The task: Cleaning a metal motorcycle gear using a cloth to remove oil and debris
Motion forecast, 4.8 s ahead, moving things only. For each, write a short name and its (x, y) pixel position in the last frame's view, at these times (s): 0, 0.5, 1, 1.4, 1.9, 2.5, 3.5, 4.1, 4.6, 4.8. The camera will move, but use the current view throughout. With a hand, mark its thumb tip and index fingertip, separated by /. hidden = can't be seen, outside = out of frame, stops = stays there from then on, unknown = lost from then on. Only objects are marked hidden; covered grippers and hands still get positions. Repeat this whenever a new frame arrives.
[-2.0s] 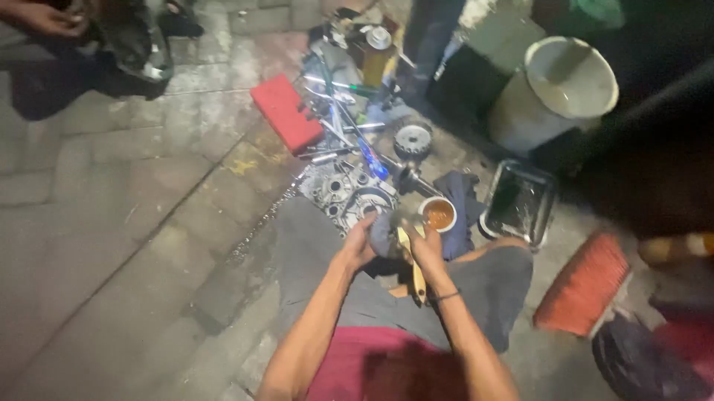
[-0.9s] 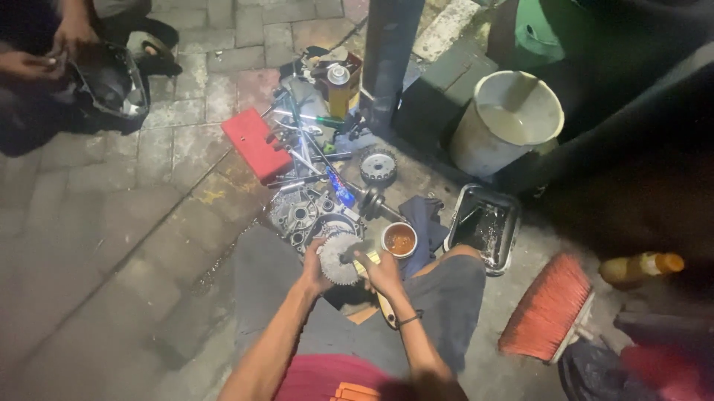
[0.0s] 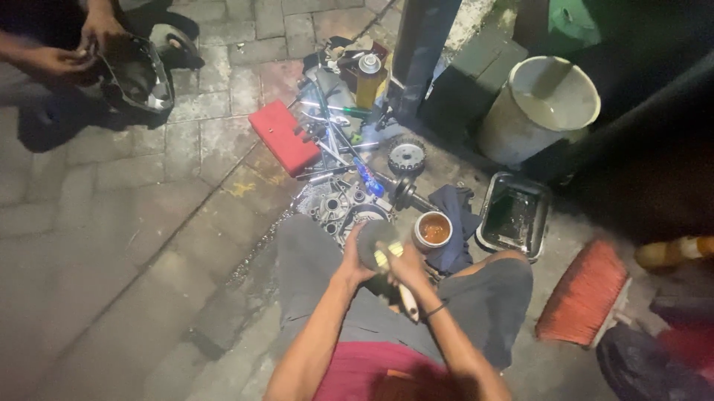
wooden-handled paintbrush: (395, 270) (398, 266) (397, 264) (384, 263) (378, 263) (381, 264) (384, 257) (382, 255) (389, 247) (402, 244)
right hand: (377, 246)/(389, 256) (396, 235)/(403, 235) (389, 232)/(395, 236) (366, 244)/(376, 256) (357, 250)/(368, 259) (359, 261)/(376, 266) (366, 258)/(380, 260) (367, 248)/(377, 258) (369, 245)/(382, 254) (388, 244)/(399, 246)

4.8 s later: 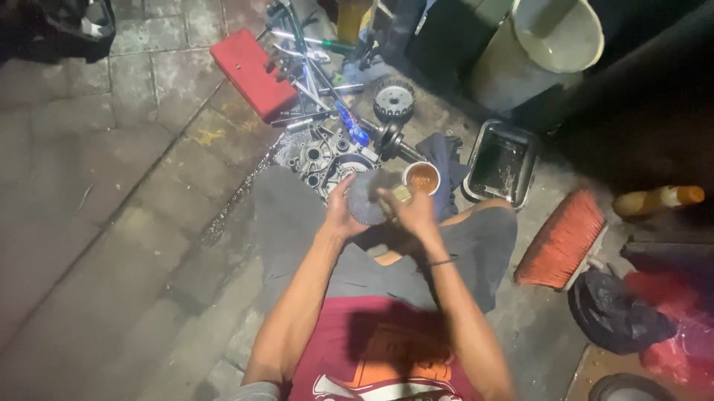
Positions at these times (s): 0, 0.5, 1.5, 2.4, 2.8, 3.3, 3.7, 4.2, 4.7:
toothed metal gear: (369, 197) (371, 196) (362, 192) (323, 179) (325, 181) (328, 185) (332, 186) (337, 183) (359, 192)
wooden-handled paintbrush: (396, 197) (402, 217) (396, 206) (449, 208) (420, 198) (377, 198) stops
dark blue cloth: (443, 167) (443, 167) (443, 167) (443, 167) (443, 167) (443, 167) (442, 170) (481, 179) (429, 210)
left hand: (353, 169)/(370, 175) (351, 168)/(371, 176) (338, 162)/(367, 164) (291, 169)/(312, 157) (293, 166)/(315, 159) (298, 170)/(319, 162) (304, 171)/(322, 165) (308, 167)/(328, 160) (333, 165)/(351, 168)
right hand: (381, 198)/(393, 200) (382, 227)/(391, 229) (379, 208)/(392, 207) (452, 200)/(464, 199) (430, 207)/(439, 190) (426, 209)/(423, 210) (439, 208)/(438, 205) (528, 170)/(538, 159) (447, 171)/(444, 162)

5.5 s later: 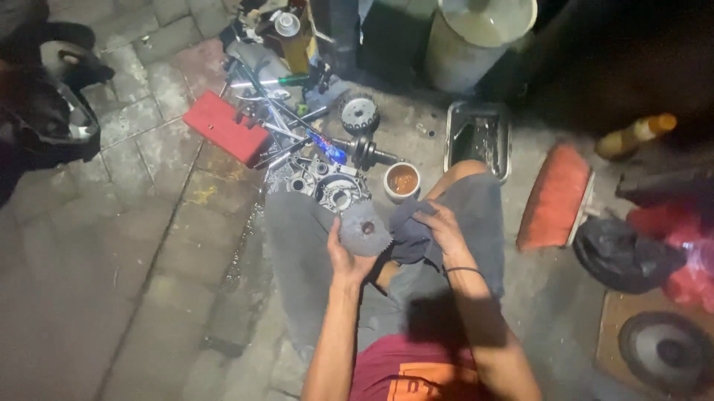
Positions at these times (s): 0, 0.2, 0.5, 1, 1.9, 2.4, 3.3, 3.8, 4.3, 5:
toothed metal gear: (365, 228) (363, 238) (362, 232) (354, 228) (346, 228) (355, 230) (361, 230) (369, 224) (369, 228) (364, 220)
dark blue cloth: (413, 232) (406, 237) (400, 245) (382, 235) (377, 232) (383, 234) (385, 230) (390, 227) (389, 235) (386, 238)
left hand: (337, 212)/(359, 206) (334, 220)/(357, 219) (331, 211)/(360, 211) (323, 215)/(347, 212) (316, 208)/(342, 203) (330, 210)/(351, 210) (337, 205)/(357, 208) (355, 197)/(358, 208) (355, 200)/(357, 214) (351, 198)/(352, 193)
right hand: (413, 216)/(414, 208) (410, 216)/(409, 217) (414, 223)/(418, 221) (375, 229)/(381, 217) (376, 225)/(371, 214) (382, 222)/(389, 213) (386, 215)/(391, 209) (394, 208)/(398, 202) (389, 212)/(390, 208) (393, 208)/(394, 207)

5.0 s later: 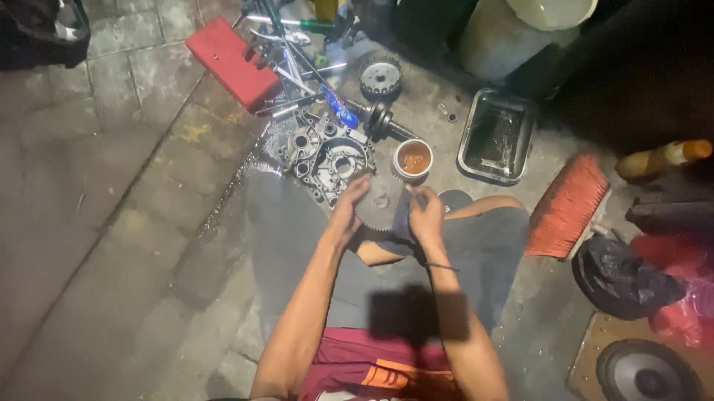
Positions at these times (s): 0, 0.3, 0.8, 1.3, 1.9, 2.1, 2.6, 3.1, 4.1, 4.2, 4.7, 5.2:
toothed metal gear: (380, 202) (382, 206) (382, 207) (383, 207) (384, 198) (378, 189) (380, 195) (376, 177) (374, 186) (374, 189) (378, 195) (376, 200)
left hand: (371, 176)/(371, 170) (369, 180)/(376, 176) (362, 181)/(371, 177) (365, 182)/(373, 180) (366, 186)/(372, 180) (371, 186)/(371, 175) (368, 185)/(376, 184) (373, 170)/(364, 165) (371, 180)/(370, 181) (372, 180)/(370, 181) (379, 183)/(379, 190) (378, 188)/(378, 196)
right hand: (411, 193)/(412, 192) (405, 192)/(411, 196) (400, 193)/(411, 199) (400, 191)/(415, 197) (407, 188)/(412, 193) (409, 187)/(408, 190) (414, 185)/(416, 181) (410, 186)/(410, 185) (410, 211)/(408, 201) (408, 210)/(411, 200) (403, 196)/(414, 187) (397, 196)/(406, 190)

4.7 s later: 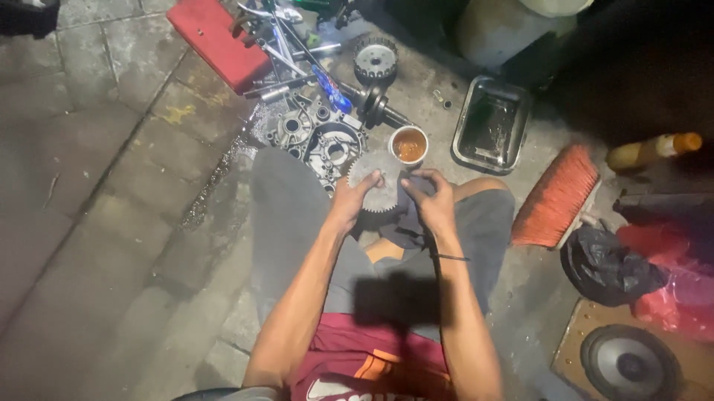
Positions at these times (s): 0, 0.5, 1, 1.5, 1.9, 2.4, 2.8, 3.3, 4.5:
dark blue cloth: (407, 222) (406, 219) (404, 222) (399, 216) (394, 209) (407, 212) (400, 213) (400, 219) (397, 223)
right hand: (403, 183)/(413, 174) (396, 183)/(405, 177) (400, 190)/(406, 191) (397, 184)/(406, 189) (403, 180)/(406, 186) (405, 172)/(419, 173) (399, 181)/(413, 178) (391, 181)/(416, 173) (390, 188)/(408, 177)

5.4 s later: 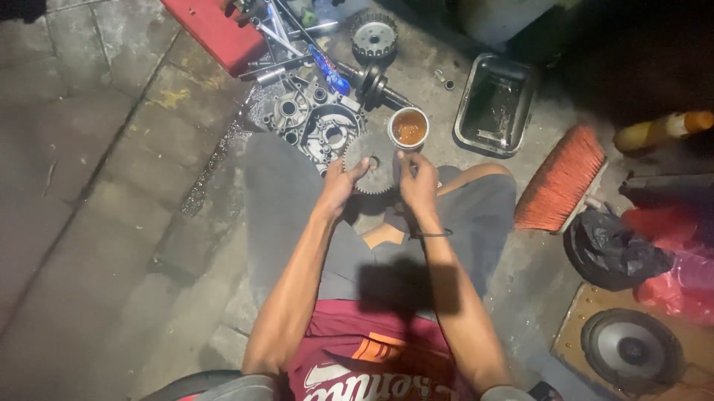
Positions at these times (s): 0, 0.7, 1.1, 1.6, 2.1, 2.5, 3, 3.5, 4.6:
dark blue cloth: (399, 197) (392, 205) (405, 199) (406, 205) (397, 213) (408, 195) (424, 180) (410, 181) (390, 212)
left hand: (366, 162)/(366, 159) (371, 158)/(367, 152) (374, 153)/(372, 152) (385, 163)/(376, 151) (362, 154)/(362, 155) (361, 151)/(362, 152) (354, 147)/(352, 148) (359, 154)/(359, 157) (364, 155)/(359, 157)
right hand: (402, 156)/(401, 160) (403, 160)/(408, 161) (430, 153)/(424, 162) (409, 165)/(415, 159) (393, 189)/(388, 166) (402, 183)/(411, 157) (458, 151)/(449, 144) (435, 158)/(418, 162) (387, 191)/(384, 179)

